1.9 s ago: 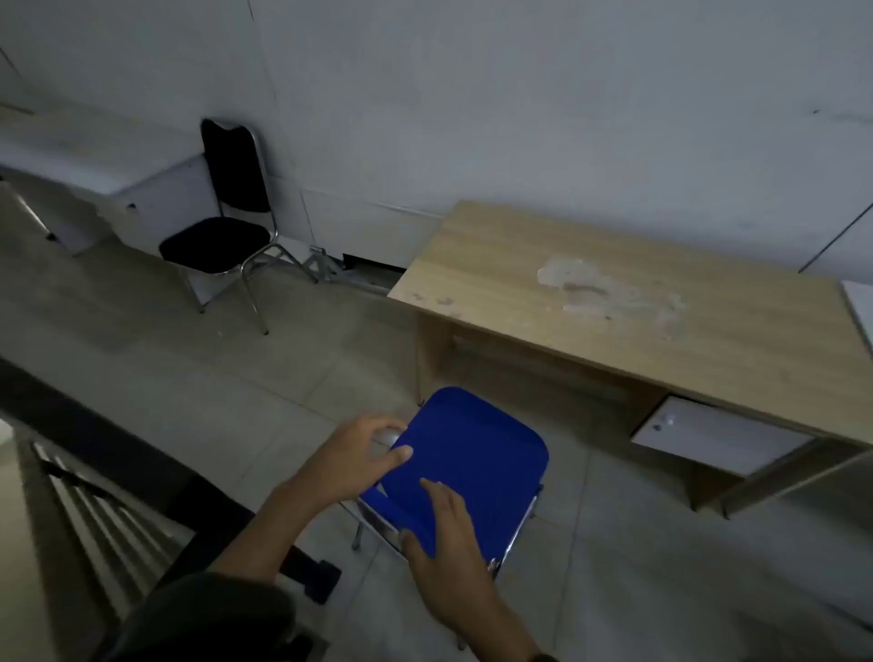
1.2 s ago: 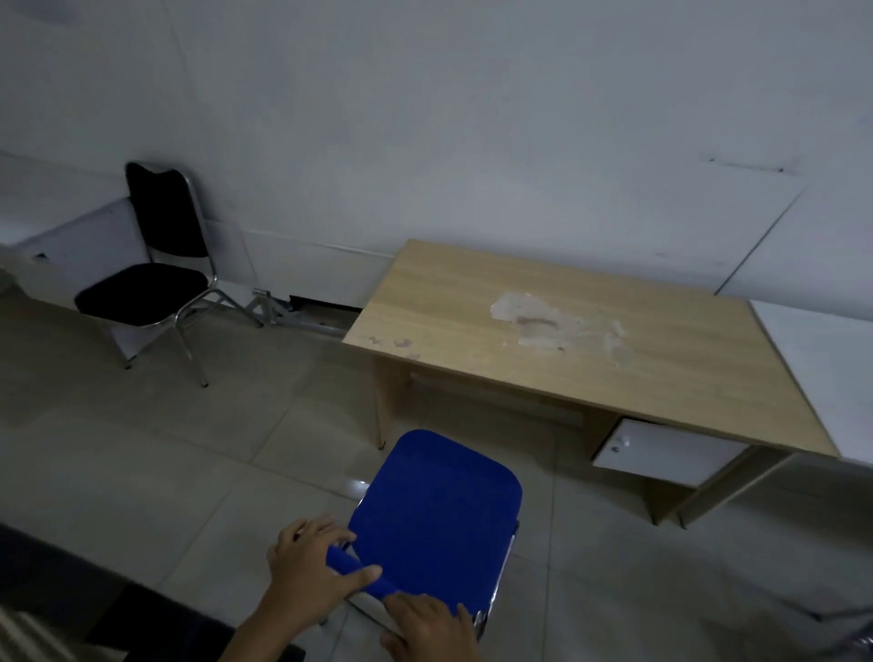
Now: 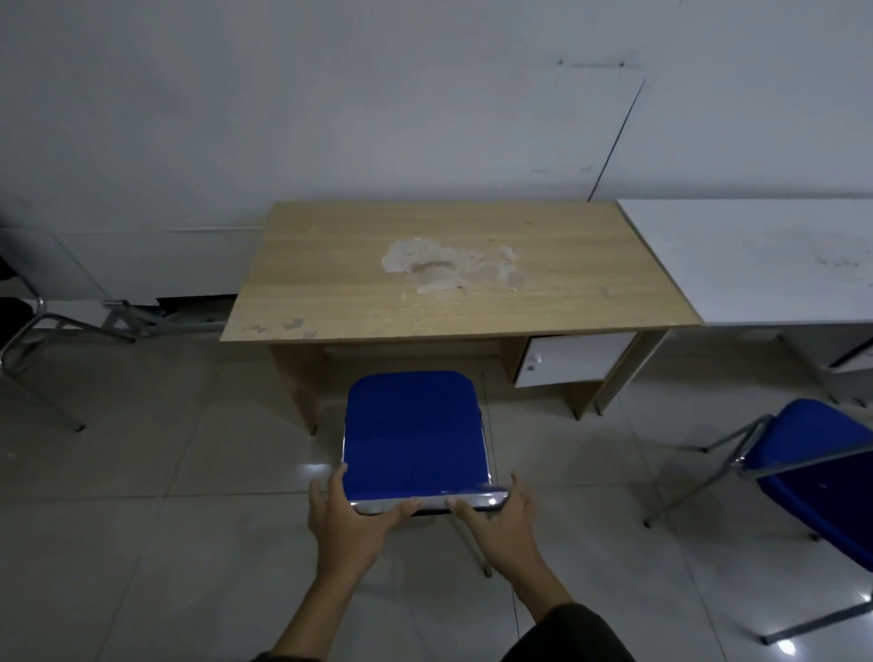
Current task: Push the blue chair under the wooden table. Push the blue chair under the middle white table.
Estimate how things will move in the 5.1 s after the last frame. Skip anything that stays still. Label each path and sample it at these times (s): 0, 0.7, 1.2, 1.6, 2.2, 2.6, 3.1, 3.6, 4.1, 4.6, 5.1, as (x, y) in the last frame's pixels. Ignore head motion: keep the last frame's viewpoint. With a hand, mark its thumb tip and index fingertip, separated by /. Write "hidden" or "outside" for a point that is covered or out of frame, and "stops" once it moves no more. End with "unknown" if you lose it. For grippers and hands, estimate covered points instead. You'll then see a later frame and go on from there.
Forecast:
blue chair with chrome frame: (416, 457) (402, 417) (401, 351) (402, 328) (404, 312) (405, 321) (413, 321) (295, 382) stops
blue chair with chrome frame: (816, 475) (816, 475) (816, 475) (816, 475) (816, 475) (816, 475) (816, 475) (816, 475) (816, 475) (860, 475) (845, 481)
left hand: (417, 498)/(349, 462) (405, 445)/(349, 416) (395, 358)/(349, 342) (393, 327)/(349, 313) (397, 305)/(356, 298) (396, 320)/(359, 314) (397, 293)/(376, 292) (497, 290)/(484, 284) (853, 373)/(840, 355) outside outside
right hand: (446, 502)/(504, 467) (434, 442)/(497, 422) (424, 357)/(477, 350) (420, 325)/(469, 321) (419, 311)/(465, 297) (419, 320)/(463, 311) (431, 290)/(455, 282) (507, 282)/(520, 266) outside outside outside

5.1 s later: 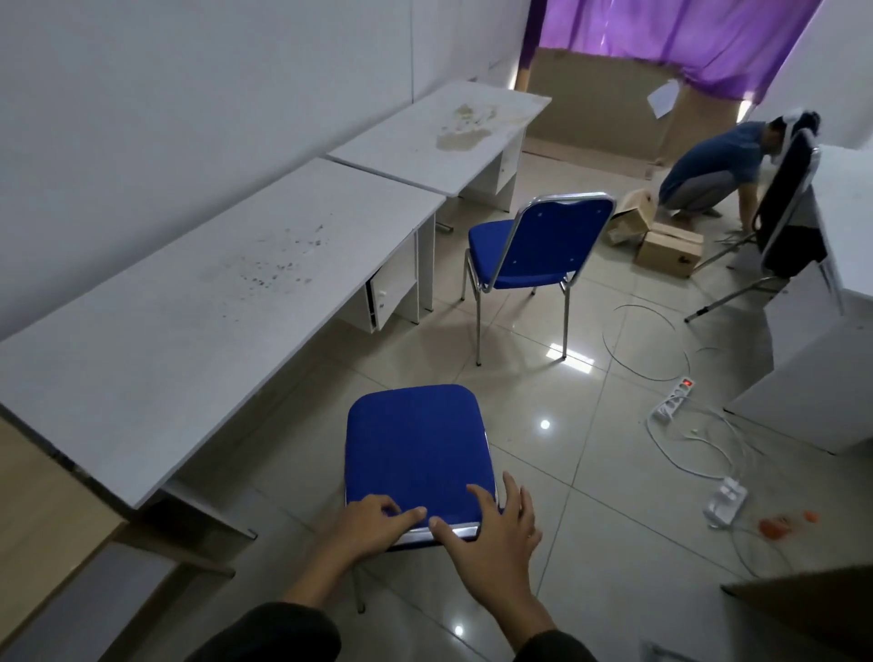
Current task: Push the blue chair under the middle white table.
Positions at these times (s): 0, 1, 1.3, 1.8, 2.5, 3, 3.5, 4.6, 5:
blue chair with chrome frame: (419, 467) (446, 394) (444, 372) (430, 329) (425, 321) (392, 303) (345, 295) (321, 303) (307, 323)
left hand: (427, 507)/(405, 518) (443, 439)/(431, 469) (448, 415)/(442, 442) (438, 360)/(429, 398) (425, 355)/(419, 395) (391, 334)/(384, 366) (333, 316)/(325, 348) (297, 324)/(298, 358) (346, 254)/(339, 282)
right hand: (435, 519)/(468, 485) (466, 433)/(461, 403) (466, 410)/(460, 380) (453, 363)/(442, 343) (453, 358)/(440, 356) (414, 332)/(405, 331) (357, 314)/(352, 310) (327, 308)/(321, 303) (364, 250)/(358, 243)

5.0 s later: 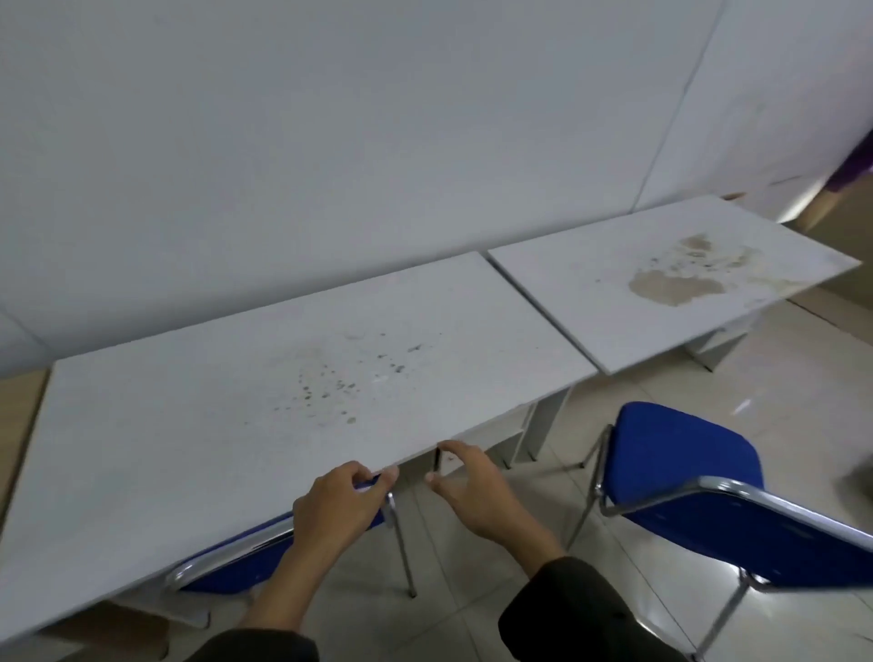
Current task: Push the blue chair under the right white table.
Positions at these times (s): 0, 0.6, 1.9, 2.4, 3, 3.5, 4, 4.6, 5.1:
blue chair with chrome frame: (709, 502) (845, 500) outside outside outside outside outside outside outside
left hand: (397, 465)/(376, 486) (756, 485)/(732, 495) outside/(857, 514) outside outside outside outside outside outside/(831, 358)
right hand: (429, 472)/(440, 441) (775, 497)/(781, 469) outside outside outside outside outside outside outside

